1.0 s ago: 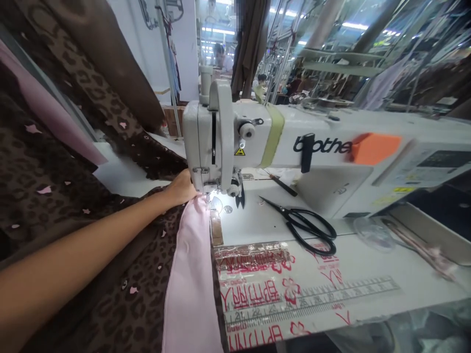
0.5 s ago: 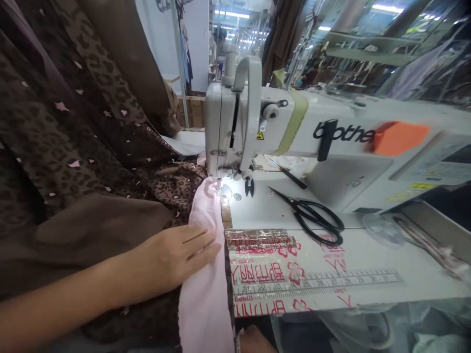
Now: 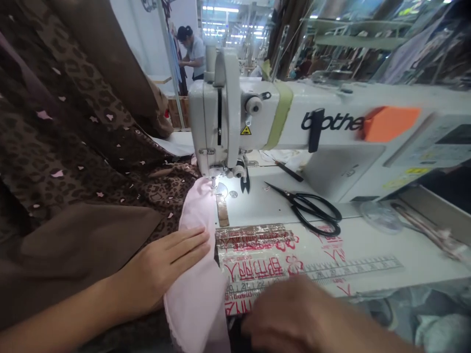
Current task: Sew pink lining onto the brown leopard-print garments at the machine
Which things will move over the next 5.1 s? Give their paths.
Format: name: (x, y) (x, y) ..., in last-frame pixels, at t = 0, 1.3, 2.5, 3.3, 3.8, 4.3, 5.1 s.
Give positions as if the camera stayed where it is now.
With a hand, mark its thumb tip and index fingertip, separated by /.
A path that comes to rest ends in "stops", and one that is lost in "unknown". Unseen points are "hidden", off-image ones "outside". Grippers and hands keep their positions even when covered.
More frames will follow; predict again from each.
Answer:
brown leopard-print garment: (121, 216) (150, 188) (147, 205) (151, 202) (141, 194) (152, 197) (138, 185)
pink lining strip: (197, 263) (197, 224) (200, 215) (201, 216) (199, 202) (199, 203) (200, 199)
left hand: (187, 266)/(212, 249) (200, 232)/(216, 236) unknown
right hand: (246, 297)/(238, 310) (214, 212)/(210, 209) (217, 221)/(215, 224) (220, 211)/(213, 211) (218, 211)/(213, 212) (224, 204)/(211, 206) (223, 205)/(213, 205)

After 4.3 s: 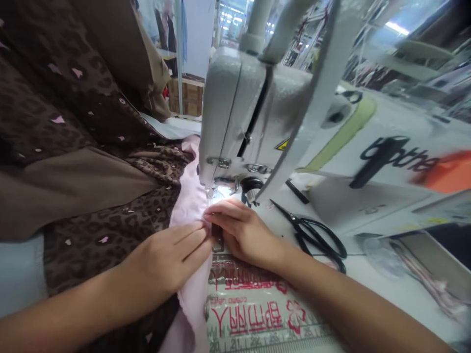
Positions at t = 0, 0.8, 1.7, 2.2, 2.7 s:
brown leopard-print garment: (125, 206) (105, 187) (122, 188) (115, 174) outside
pink lining strip: (191, 221) (193, 214) (192, 226) (196, 215) (166, 292)
left hand: (204, 260)/(214, 249) (211, 251)/(214, 246) (211, 270)/(222, 256) (208, 243)/(209, 245) (132, 278)/(128, 265)
right hand: (223, 224)/(204, 223) (221, 226)/(208, 221) (219, 230)/(207, 225) (218, 222)/(209, 217) outside

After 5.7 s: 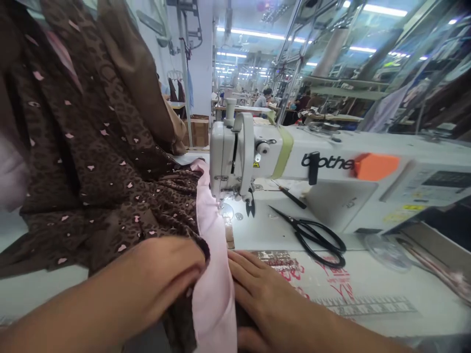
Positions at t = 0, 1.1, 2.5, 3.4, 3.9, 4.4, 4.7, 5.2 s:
brown leopard-print garment: (132, 211) (146, 204) (158, 216) (155, 212) (157, 205) (153, 212) (159, 200) (162, 202)
pink lining strip: (213, 250) (209, 254) (212, 239) (210, 231) (213, 230) (210, 253) (203, 235) (210, 225)
right hand: (225, 348)/(211, 284) (219, 351)/(220, 310) (234, 229)/(224, 232) (229, 233)/(219, 238) (226, 246)/(220, 247) (230, 238)/(216, 238) (212, 234)/(211, 229) (245, 231)/(239, 231)

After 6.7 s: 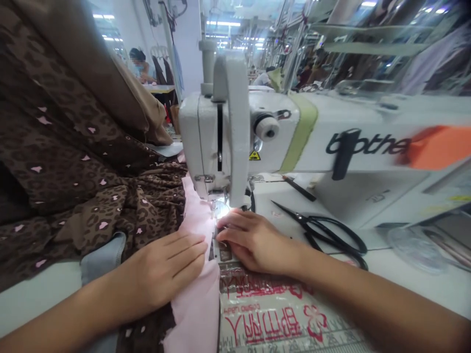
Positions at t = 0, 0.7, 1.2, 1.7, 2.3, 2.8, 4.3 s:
brown leopard-print garment: (129, 211) (114, 204) (131, 206) (137, 208) (111, 199) (112, 223) (116, 229)
pink lining strip: (199, 235) (199, 225) (210, 248) (212, 242) (200, 238) (195, 236) (199, 245)
right hand: (232, 242)/(220, 245) (228, 230)/(218, 232) (229, 221)/(227, 224) (232, 218)/(231, 225) (235, 227)/(232, 230) (207, 305)/(206, 299) outside

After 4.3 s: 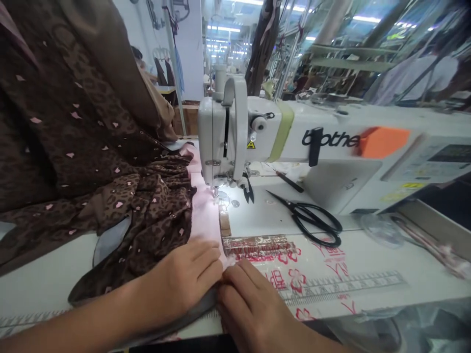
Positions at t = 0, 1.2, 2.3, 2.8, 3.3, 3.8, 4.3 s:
brown leopard-print garment: (140, 201) (147, 188) (148, 189) (144, 193) (139, 196) (141, 197) (145, 194)
pink lining strip: (205, 218) (206, 208) (205, 202) stops
left hand: (212, 268)/(223, 267) (206, 247)/(221, 240) (213, 229)/(222, 225) (211, 236)/(219, 238) (210, 241)/(202, 232) (206, 252)/(211, 254) (207, 247)/(214, 246)
right hand: (220, 297)/(216, 308) (226, 213)/(223, 216) (226, 212)/(220, 215) (221, 236)/(226, 237) (215, 228)/(219, 234) (217, 232)/(219, 239) (217, 237)/(219, 244)

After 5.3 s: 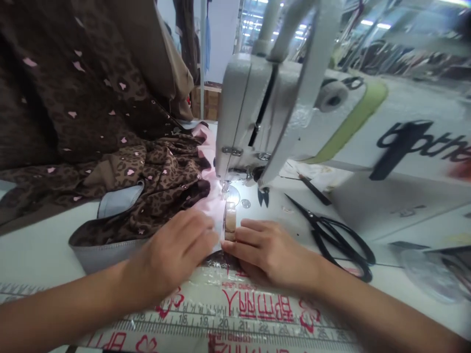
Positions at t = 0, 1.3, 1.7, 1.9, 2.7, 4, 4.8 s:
brown leopard-print garment: (151, 176) (141, 162) (145, 161) (142, 161) (146, 162) (156, 152) (157, 150)
pink lining strip: (213, 199) (213, 197) (214, 195) (212, 194) (214, 186) (211, 170) (212, 168)
left hand: (210, 246)/(218, 241) (194, 206)/(193, 206) (197, 204)/(194, 197) (197, 201)/(194, 194) (207, 220)/(212, 222) (209, 213)/(222, 208) (208, 208)/(222, 204)
right hand: (235, 256)/(221, 248) (227, 258)/(221, 254) (227, 254)/(221, 256) (227, 254)/(223, 257) (230, 260)/(223, 260) (227, 229)/(218, 214) (226, 223)/(220, 210)

